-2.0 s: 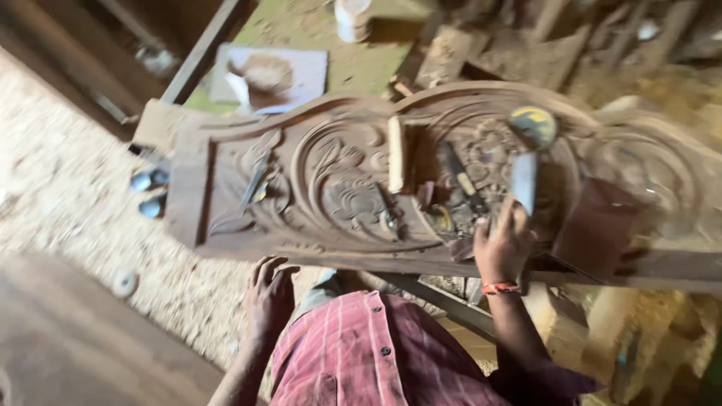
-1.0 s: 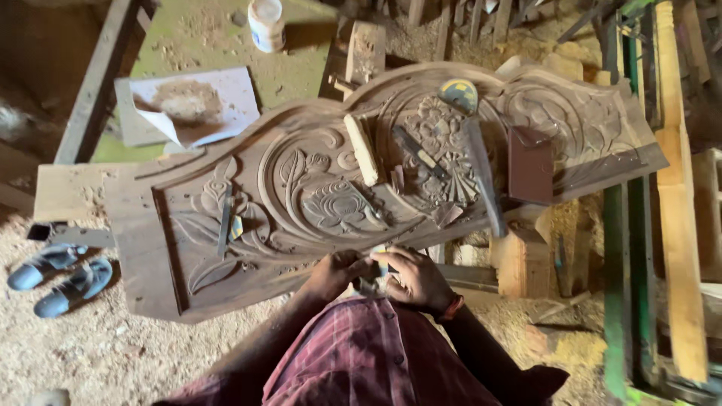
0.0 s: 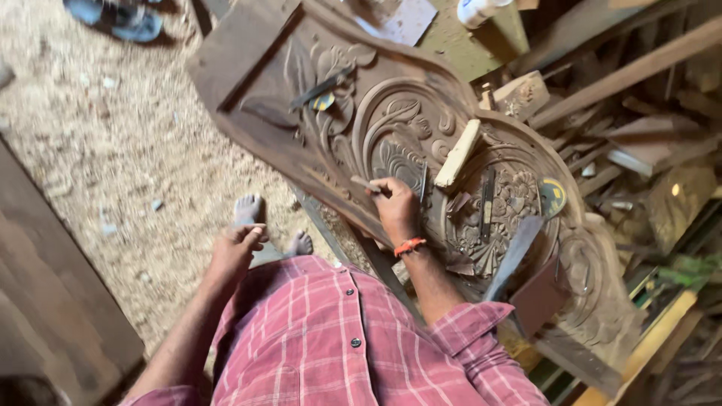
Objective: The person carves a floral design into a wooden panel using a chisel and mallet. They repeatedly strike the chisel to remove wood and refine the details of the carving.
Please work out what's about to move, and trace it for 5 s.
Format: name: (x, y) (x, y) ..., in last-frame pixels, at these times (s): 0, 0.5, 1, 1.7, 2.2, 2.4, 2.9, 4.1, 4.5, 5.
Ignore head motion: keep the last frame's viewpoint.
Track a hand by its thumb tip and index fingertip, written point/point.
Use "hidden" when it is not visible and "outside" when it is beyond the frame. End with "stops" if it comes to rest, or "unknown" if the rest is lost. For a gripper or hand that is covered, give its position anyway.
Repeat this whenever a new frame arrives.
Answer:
yellow and black abrasive disc fragment: (365, 185) (365, 174) (353, 157) (350, 147) (352, 133) (356, 143) (383, 204) (381, 246) (403, 201) (381, 202)
left hand: (259, 230)/(265, 229) (246, 254)/(251, 252) (247, 245)/(252, 243) (239, 250)/(244, 246) (241, 249)/(245, 243) (239, 251)/(244, 247) (239, 268)/(242, 263) (369, 233)/(367, 245) (357, 225)/(356, 229) (318, 179)/(311, 181)
right hand: (374, 191)/(375, 185) (374, 176)/(374, 173) (369, 167)/(367, 165) (361, 151)/(363, 152) (367, 145)/(366, 145) (367, 144)/(366, 144) (390, 213)/(393, 209) (392, 262)/(389, 245) (396, 205)/(401, 194) (376, 200)/(379, 192)

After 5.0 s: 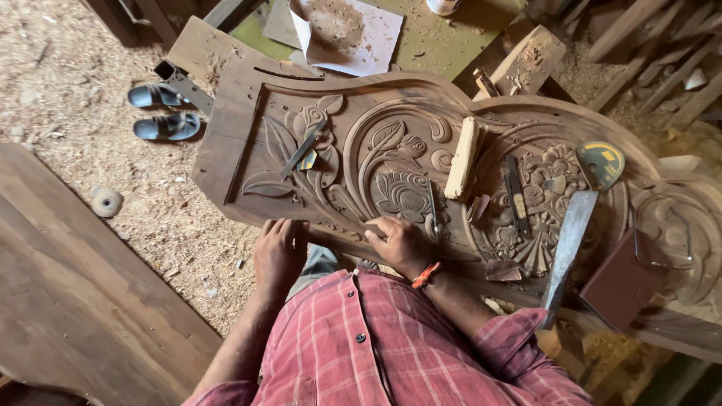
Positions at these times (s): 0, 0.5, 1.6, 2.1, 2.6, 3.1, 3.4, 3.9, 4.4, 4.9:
yellow and black abrasive disc fragment: (375, 231) (347, 226) (335, 223) (379, 202) (392, 222) (378, 211) (371, 210) (354, 187) (338, 167) (345, 171)
left hand: (305, 225)/(301, 228) (302, 214)/(293, 214) (299, 216)/(291, 212) (298, 221)/(289, 217) (301, 217)/(293, 215) (291, 204)/(288, 201) (292, 206)/(288, 205) (296, 213)/(291, 209) (291, 213)/(284, 211) (290, 212)/(285, 207)
right hand: (368, 231)/(371, 222) (364, 235)/(368, 229) (354, 229)/(361, 227) (386, 210)/(388, 193) (387, 224)/(398, 204) (369, 208)/(377, 210) (368, 210)/(375, 209) (361, 195)/(368, 197) (353, 176)/(356, 175) (351, 180)/(352, 175)

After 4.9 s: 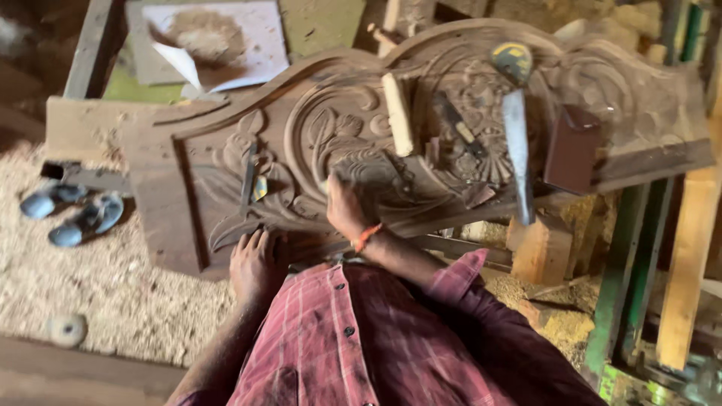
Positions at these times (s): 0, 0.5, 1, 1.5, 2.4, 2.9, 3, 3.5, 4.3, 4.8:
yellow and black abrasive disc fragment: (329, 184) (447, 181) (427, 248) (397, 239) (487, 150) (490, 141) stops
small folded brown sandpaper piece: (434, 150) (434, 150) (434, 150) (434, 150) (434, 150) (454, 171) (426, 189) (390, 213) (405, 197) (395, 207)
left hand: (285, 240)/(278, 238) (280, 245)/(269, 248) (349, 245)/(348, 240) (357, 239)/(363, 244) (345, 248)/(344, 251) (355, 252)/(351, 250) (356, 249)/(352, 245) (368, 232)/(372, 226) (369, 230)/(364, 205) (360, 230)/(354, 229)
right hand: (331, 188)/(330, 183) (429, 188)/(430, 191) (403, 240)/(406, 235) (390, 262)/(383, 233) (454, 166)/(462, 151) (432, 178)/(430, 174) (414, 203)/(409, 198) (375, 233)/(363, 227) (376, 221)/(369, 203) (371, 222)/(370, 220)

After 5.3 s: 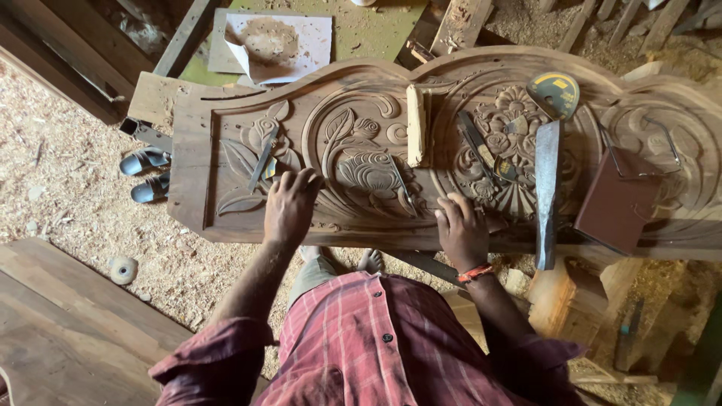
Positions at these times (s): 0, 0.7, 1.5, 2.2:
small folded brown sandpaper piece: (315, 180) (315, 176) (316, 158) (311, 159)
left hand: (306, 195)/(317, 179) (305, 203)/(312, 182) (299, 172)/(306, 152) (296, 171)/(300, 156)

